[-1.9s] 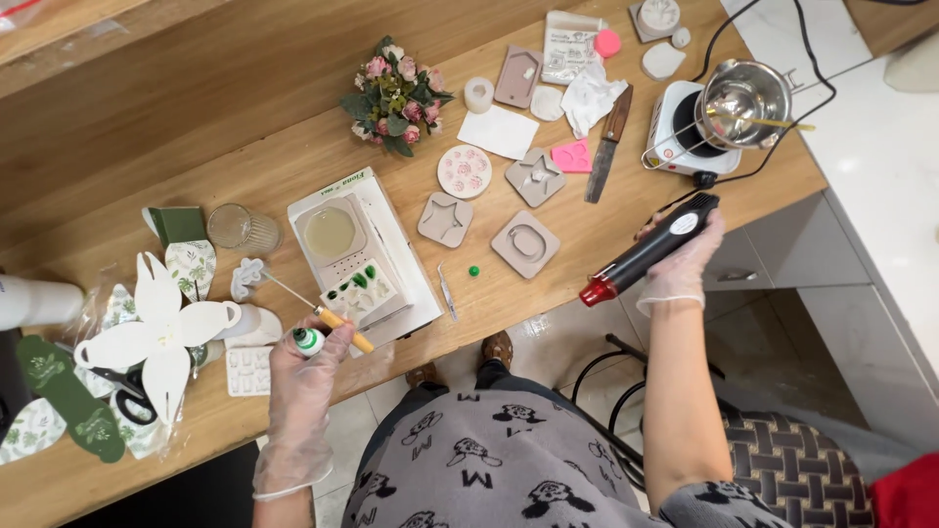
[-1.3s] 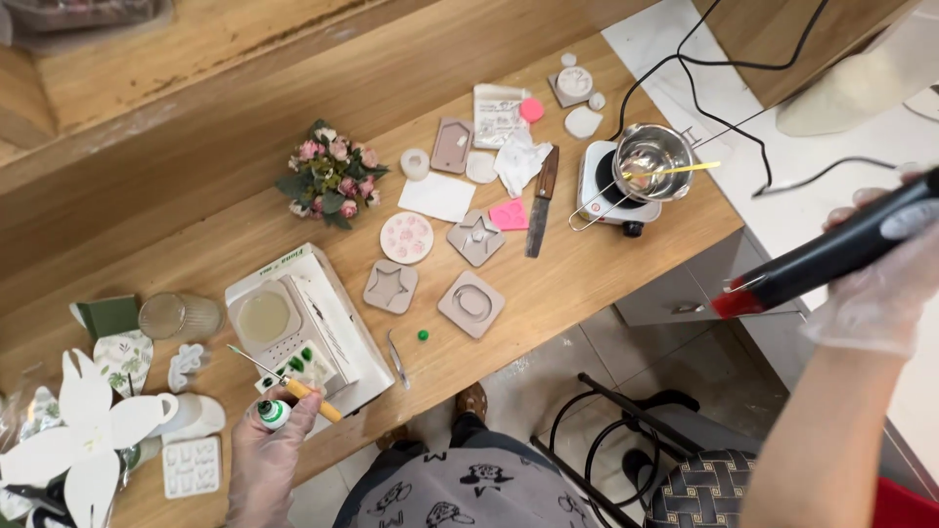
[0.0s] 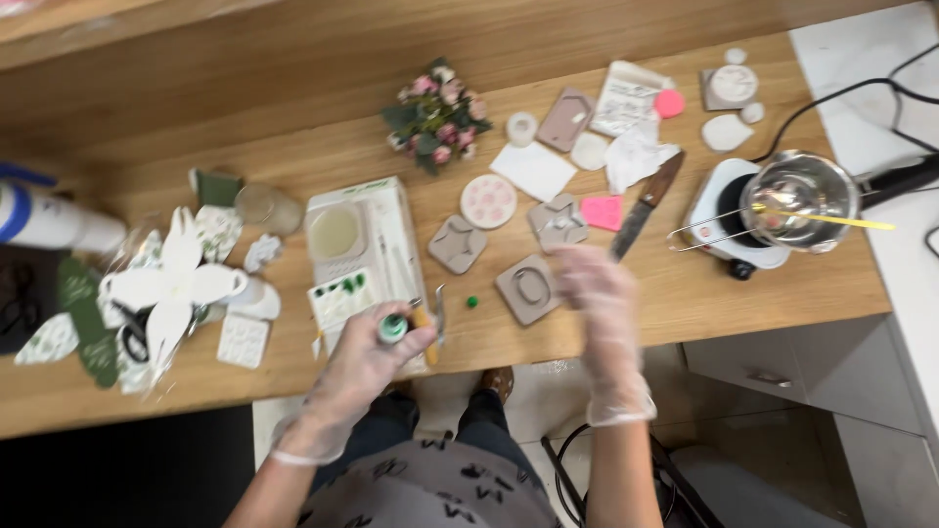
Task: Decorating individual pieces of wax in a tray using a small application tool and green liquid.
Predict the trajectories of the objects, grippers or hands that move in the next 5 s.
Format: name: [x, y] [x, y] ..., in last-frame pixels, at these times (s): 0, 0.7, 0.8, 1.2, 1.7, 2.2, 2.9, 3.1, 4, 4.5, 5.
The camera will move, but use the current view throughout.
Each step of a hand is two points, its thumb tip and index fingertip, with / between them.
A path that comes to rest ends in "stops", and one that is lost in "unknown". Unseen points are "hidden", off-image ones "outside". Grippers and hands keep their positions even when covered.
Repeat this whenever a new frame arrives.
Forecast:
small green dye bottle: [392, 329] [228, 354] [223, 357] [248, 352] [288, 301] [291, 299] [286, 298] stops
wooden-handled needle tool: [421, 318] [273, 341] [271, 342] [307, 320] [327, 329] [323, 333] [333, 332] [337, 332] [340, 347] [346, 343] [347, 341]
left hand: [447, 339]/[428, 330] [277, 371]/[261, 368] [254, 371]/[242, 363] [274, 371]/[286, 338] [312, 309]/[319, 288] [316, 309]/[320, 290] [311, 308]/[314, 292] stops
right hand: [560, 270]/[556, 249] [291, 350]/[300, 337] [293, 351]/[295, 350] [312, 324]/[318, 321] [324, 333]/[330, 327] [320, 336]/[328, 331] [333, 333]/[341, 329] [338, 334]/[345, 331] [345, 349]/[350, 349] [348, 344]/[354, 342] [357, 338]/[358, 340]

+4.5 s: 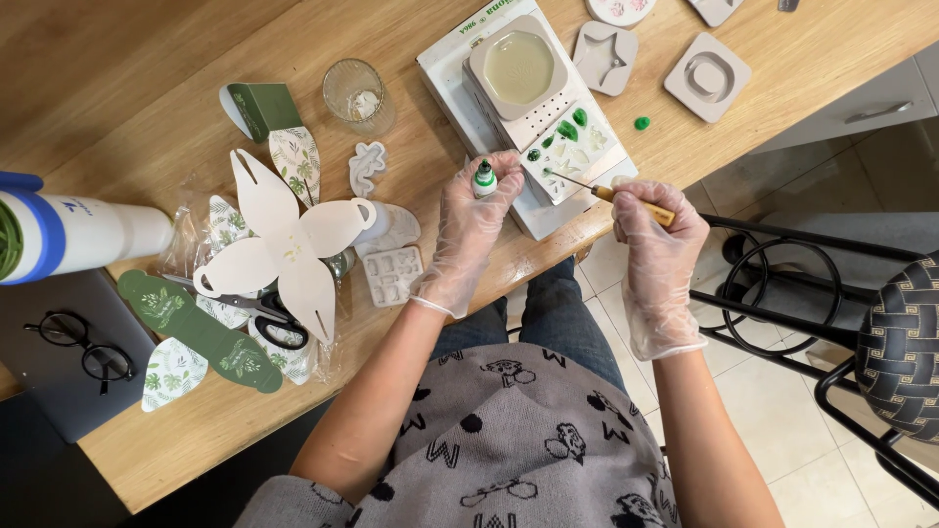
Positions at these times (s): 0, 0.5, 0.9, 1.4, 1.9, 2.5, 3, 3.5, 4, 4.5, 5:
wooden-handled needle tool: [607, 195] [609, 192] [610, 186] [613, 180] [613, 182] [615, 179] [615, 179] [624, 176] [617, 179] [604, 163] [603, 169]
right hand: [613, 195]/[620, 190] [624, 184]/[628, 185] [627, 178]/[633, 182] [627, 175]/[634, 178] [629, 174]/[635, 177] [631, 174]/[637, 176] [631, 170]/[637, 175] [643, 170]/[645, 172] [631, 170]/[638, 177] [619, 159]/[622, 164] [617, 162]/[619, 168]

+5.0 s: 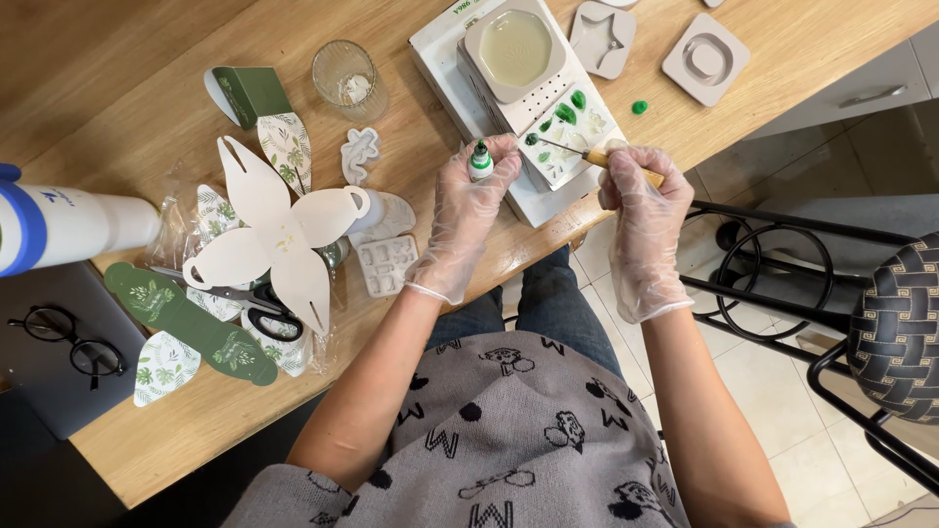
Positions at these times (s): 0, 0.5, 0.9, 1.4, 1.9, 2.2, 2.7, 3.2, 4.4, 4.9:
wooden-handled needle tool: [599, 158] [597, 167] [626, 181] [627, 180] [630, 177] [630, 175] [633, 172] [598, 162] stops
right hand: [613, 151]/[615, 157] [613, 162]/[612, 167] [649, 178]/[648, 181] [641, 175]/[648, 177] [640, 174]/[647, 174] [641, 170]/[647, 169] [648, 169]/[652, 168] [606, 162]/[612, 162] stops

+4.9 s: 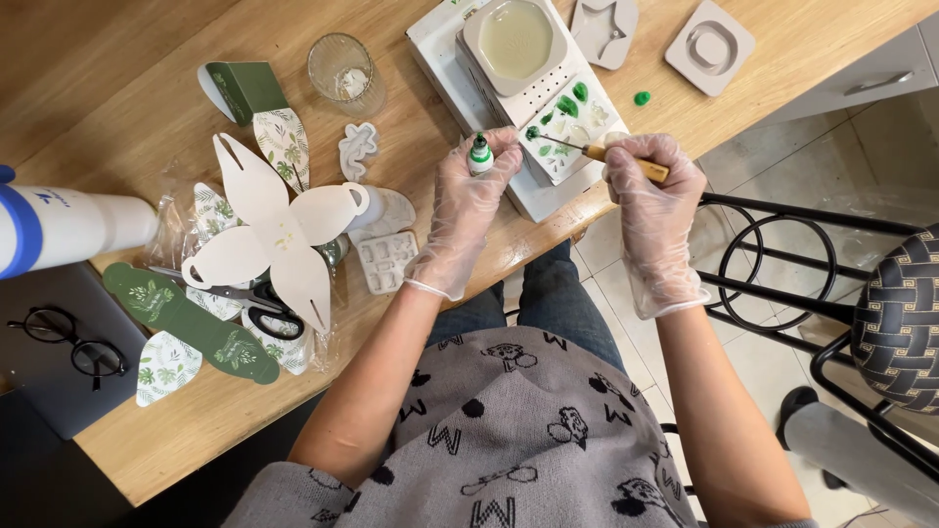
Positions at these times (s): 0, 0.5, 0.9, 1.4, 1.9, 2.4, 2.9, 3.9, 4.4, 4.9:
wooden-handled needle tool: [599, 153] [596, 154] [594, 154] [589, 172] [596, 182] [621, 183] [642, 163] [637, 152] stops
right hand: [606, 147]/[614, 147] [603, 147]/[610, 145] [601, 148]/[607, 147] [602, 169]/[603, 173] [620, 186]/[616, 187] [631, 182]/[638, 184] [658, 153]/[663, 156] [638, 151]/[654, 150] [634, 158]/[648, 156] [633, 149]/[647, 149]

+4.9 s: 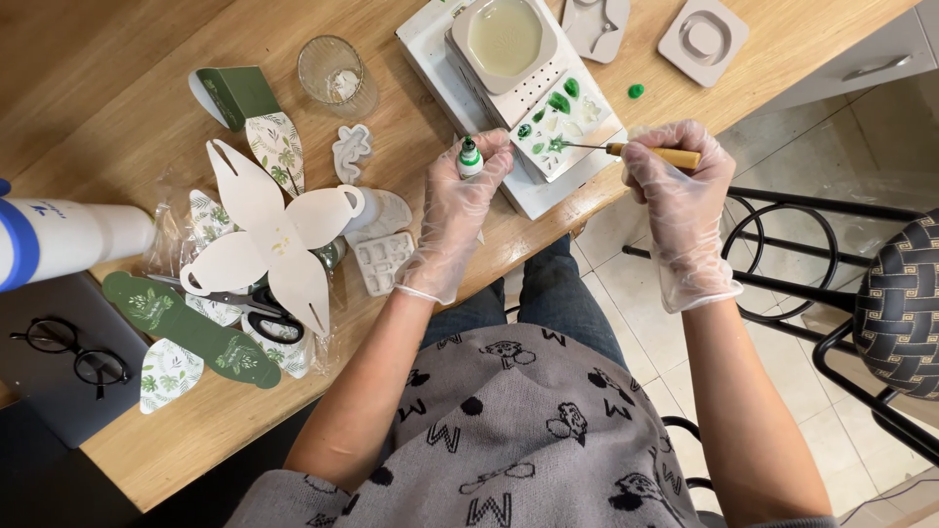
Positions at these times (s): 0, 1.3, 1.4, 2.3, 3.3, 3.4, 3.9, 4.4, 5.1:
small green dye bottle: [469, 158] [468, 157] [470, 158] [469, 158] [467, 160] [467, 159] [467, 159] [468, 176] [460, 176]
wooden-handled needle tool: [628, 151] [634, 153] [631, 151] [640, 148] [633, 151] [629, 158] [641, 158] [663, 127] [625, 122]
left hand: [513, 159]/[507, 137] [512, 159]/[508, 136] [514, 158]/[509, 135] [514, 159]/[509, 137] [512, 159]/[507, 136] [512, 159]/[507, 136] [510, 160]/[507, 138] [520, 182]/[506, 167] [489, 183]/[488, 181]
right hand: [627, 147]/[641, 147] [640, 150]/[652, 151] [635, 148]/[647, 149] [648, 139]/[662, 140] [642, 146]/[652, 149] [633, 154]/[645, 156] [650, 151]/[662, 150] [672, 133]/[682, 117] [630, 123]/[632, 110]

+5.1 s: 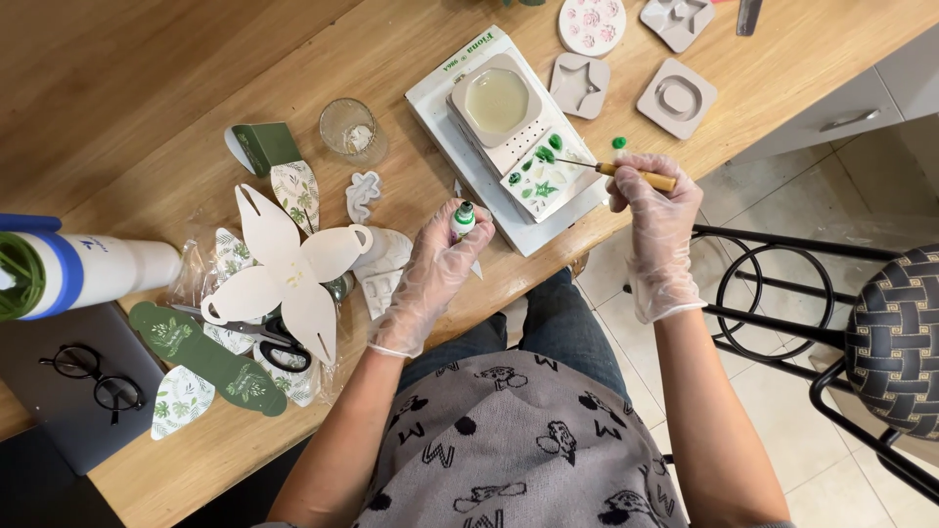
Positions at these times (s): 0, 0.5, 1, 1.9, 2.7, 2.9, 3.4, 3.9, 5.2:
wooden-handled needle tool: [613, 170] [614, 171] [608, 170] [611, 174] [617, 164] [616, 169] [596, 176] [588, 174] [581, 178]
right hand: [618, 171]/[620, 160] [618, 171]/[622, 161] [611, 170]/[616, 159] [616, 178]/[620, 165] [621, 163]/[624, 150] [620, 167]/[625, 156] [599, 174]/[601, 164] [589, 172]/[591, 163] [585, 177]/[582, 172]

